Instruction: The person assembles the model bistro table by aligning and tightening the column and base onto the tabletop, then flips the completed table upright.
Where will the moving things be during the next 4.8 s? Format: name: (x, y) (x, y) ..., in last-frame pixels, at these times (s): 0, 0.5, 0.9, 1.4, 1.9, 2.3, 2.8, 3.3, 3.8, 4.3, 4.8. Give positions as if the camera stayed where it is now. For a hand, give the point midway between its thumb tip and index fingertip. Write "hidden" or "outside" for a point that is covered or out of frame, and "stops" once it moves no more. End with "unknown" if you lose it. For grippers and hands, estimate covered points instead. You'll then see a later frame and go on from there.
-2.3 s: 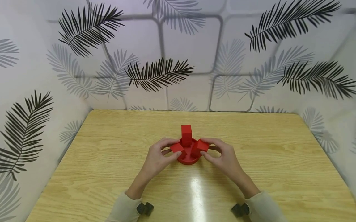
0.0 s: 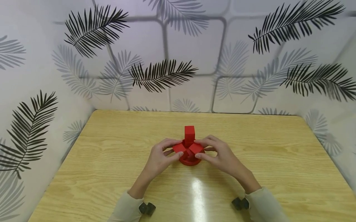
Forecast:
red square table leg: (195, 150) (195, 150) (196, 149) (196, 148) (197, 147) (199, 147) (200, 148) (203, 149) stops
right hand: (195, 147) (197, 145) (198, 144) (195, 143) (195, 141) (201, 140) (201, 142) (205, 146) stops

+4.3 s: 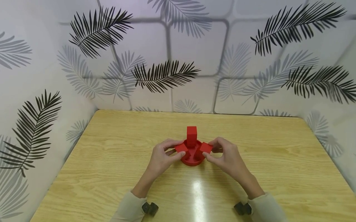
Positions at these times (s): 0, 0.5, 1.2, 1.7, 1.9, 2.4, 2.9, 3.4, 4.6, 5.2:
red round model table: (192, 154) (192, 154) (192, 154) (192, 154) (192, 154) (193, 155) (193, 151) (195, 145) stops
red square table leg: (204, 150) (204, 151) (204, 150) (204, 150) (204, 151) (205, 151) (203, 139) (202, 129) (206, 131) hidden

